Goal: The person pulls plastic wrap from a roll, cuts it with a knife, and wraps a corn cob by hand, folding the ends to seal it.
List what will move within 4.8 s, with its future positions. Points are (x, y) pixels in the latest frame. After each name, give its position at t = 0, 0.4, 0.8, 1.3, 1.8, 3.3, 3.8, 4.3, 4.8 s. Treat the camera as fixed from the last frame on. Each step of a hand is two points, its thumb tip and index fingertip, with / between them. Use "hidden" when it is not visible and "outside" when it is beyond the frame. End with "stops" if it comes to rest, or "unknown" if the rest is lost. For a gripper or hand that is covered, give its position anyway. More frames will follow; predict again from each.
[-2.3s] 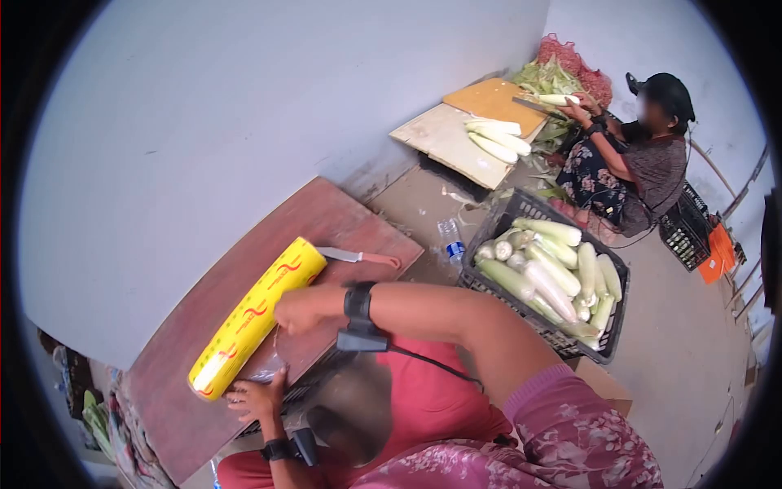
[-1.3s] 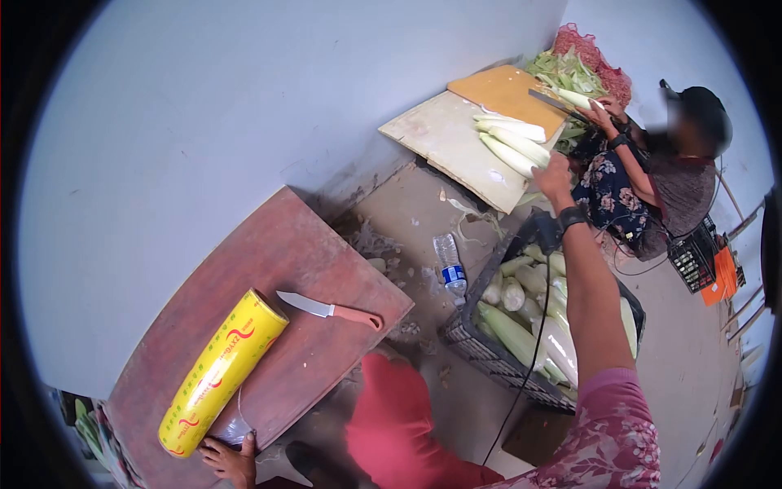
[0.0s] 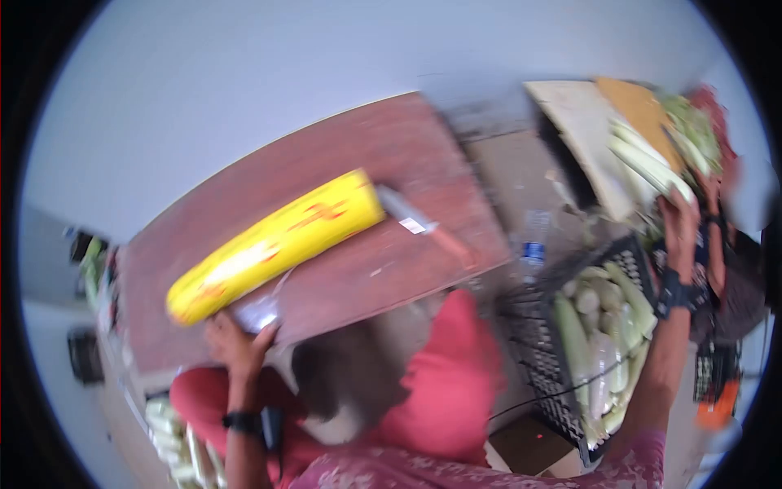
pale corn cob: (655, 172) (477, 233) (239, 338) (221, 303) (230, 309) (234, 308) (237, 305) (233, 309) (230, 307)
left hand: (269, 327)/(215, 307) (277, 324)/(214, 316) (270, 326)/(218, 315) (264, 329)/(225, 317) (265, 341)/(231, 323) (207, 341)/(206, 342) (201, 332)/(198, 328) (193, 332)/(192, 325) (193, 327)/(192, 324)
right hand: (674, 190)/(675, 180) (469, 180)/(429, 198) (201, 357)/(209, 331) (208, 331)/(188, 296) (225, 332)/(198, 314) (232, 329)/(207, 313) (227, 324)/(212, 313) (230, 327)/(214, 315) (224, 318)/(211, 309)

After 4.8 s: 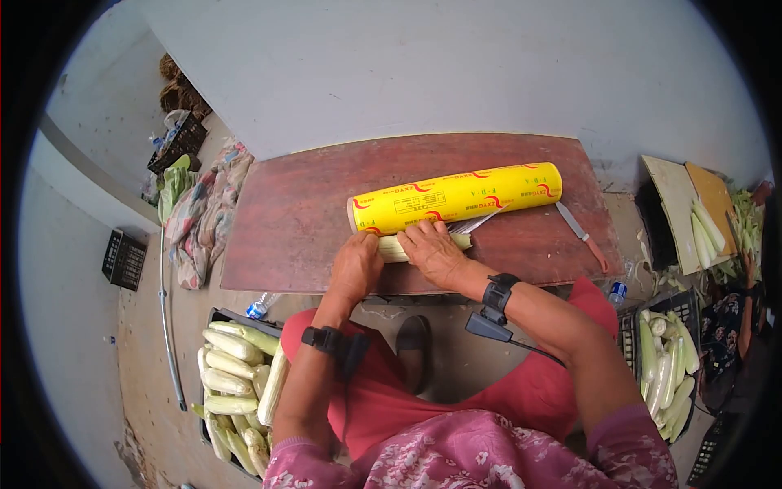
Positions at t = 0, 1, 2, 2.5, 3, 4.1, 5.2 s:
left hand: (375, 251)/(374, 248) (369, 241)/(368, 240) (414, 273)/(405, 236) (418, 258)/(405, 231) stops
right hand: (415, 253)/(404, 240) (407, 258)/(403, 242) (407, 247)/(402, 238) (426, 248)/(421, 239) (480, 225)/(480, 225) (488, 225)/(487, 225) (509, 215)/(508, 214)

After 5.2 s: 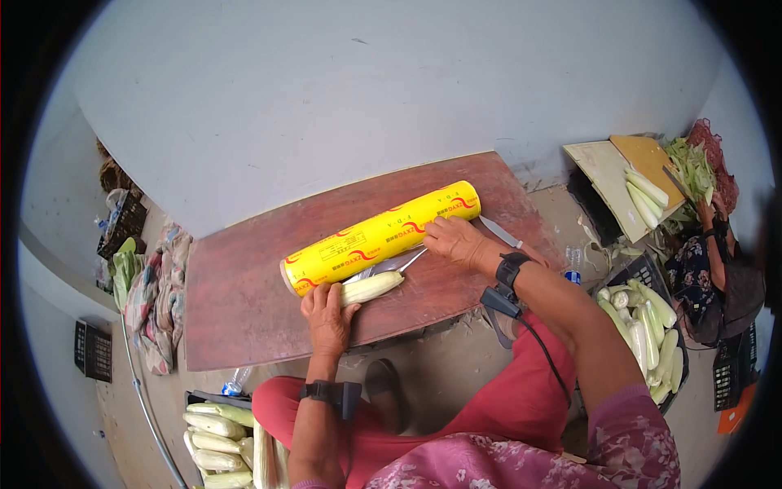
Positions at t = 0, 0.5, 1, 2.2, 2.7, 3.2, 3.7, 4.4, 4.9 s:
right hand: (436, 246)/(435, 245) (450, 236)/(447, 236) (453, 237)/(450, 236) (470, 238)/(466, 238) (475, 244)/(468, 240) (487, 244)/(481, 240) (500, 235)/(496, 233) (397, 307)/(397, 294) (396, 292)/(398, 288)

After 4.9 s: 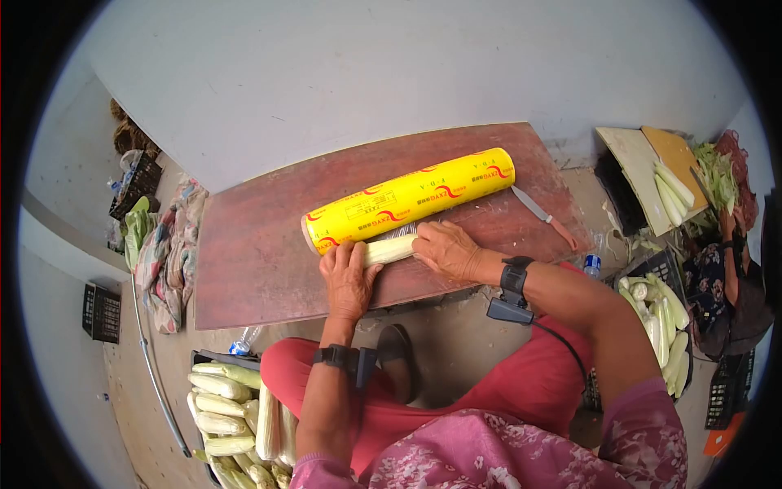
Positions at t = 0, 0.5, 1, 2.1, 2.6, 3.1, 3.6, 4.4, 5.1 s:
left hand: (377, 268)/(363, 244) (385, 270)/(363, 245) (380, 264)/(364, 244) (378, 261)/(366, 244) (374, 258)/(367, 244) (360, 251)/(355, 233) (421, 271)/(397, 235) (413, 255)/(397, 234) (415, 252)/(398, 236)
right hand: (422, 255)/(425, 251) (420, 241)/(426, 239) (421, 238)/(428, 236) (414, 256)/(411, 245) (410, 257)/(408, 240) (412, 257)/(408, 240) (411, 248)/(407, 239) (546, 221)/(554, 214) (545, 238)/(546, 226)

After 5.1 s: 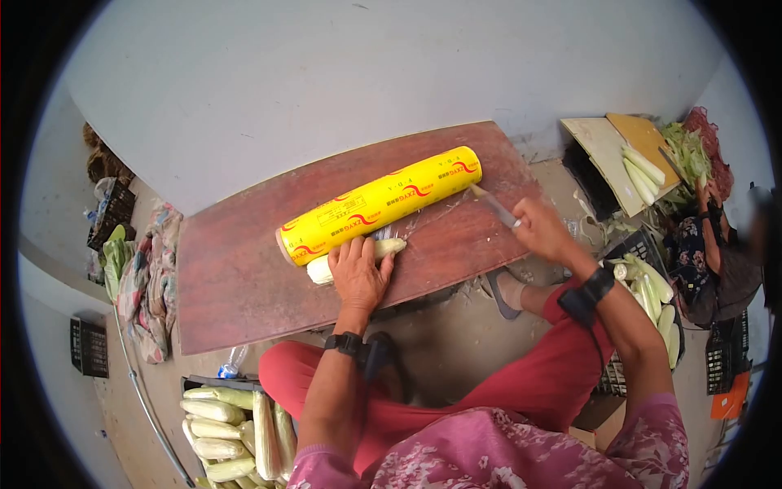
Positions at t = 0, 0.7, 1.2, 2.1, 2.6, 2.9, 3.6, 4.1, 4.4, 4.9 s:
knife with pink handle: (513, 222) (427, 258) (415, 250) (414, 250) (439, 278) (487, 256) (425, 255) (420, 249) (426, 254) (486, 245)
right hand: (518, 229)/(518, 217) (439, 266)/(430, 249) (431, 264)/(426, 254) (432, 270)/(424, 259) (467, 300)/(457, 291) (489, 267)/(487, 254) (440, 271)/(436, 262) (438, 267)/(434, 261) (448, 278)/(444, 274) (491, 251)/(489, 241)

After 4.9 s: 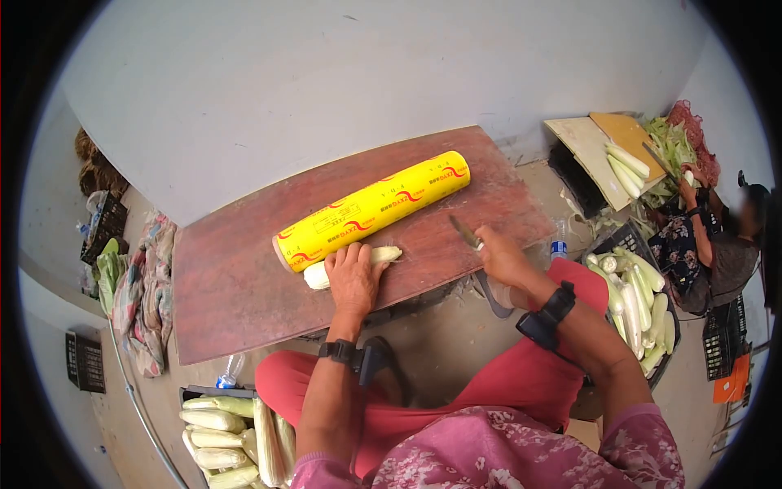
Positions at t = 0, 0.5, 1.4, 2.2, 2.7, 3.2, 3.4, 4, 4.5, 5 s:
knife with pink handle: (477, 243) (483, 227) stops
left hand: (384, 265)/(369, 252) (383, 259)/(370, 252) (382, 260)/(370, 252) (380, 257)/(370, 249) (375, 248)/(369, 246) (370, 244)/(367, 241) (364, 242)/(361, 241) (315, 269)/(305, 277) (332, 281)/(323, 288) (323, 284)/(326, 288)
right hand: (482, 250)/(480, 240) (482, 231)/(485, 219) (394, 244)/(400, 242) (390, 254)/(388, 248) (408, 227)/(406, 222) (385, 277)/(377, 246) (381, 272)/(373, 242) (380, 266)/(369, 242) (382, 258)/(369, 241) (382, 258)/(369, 242)

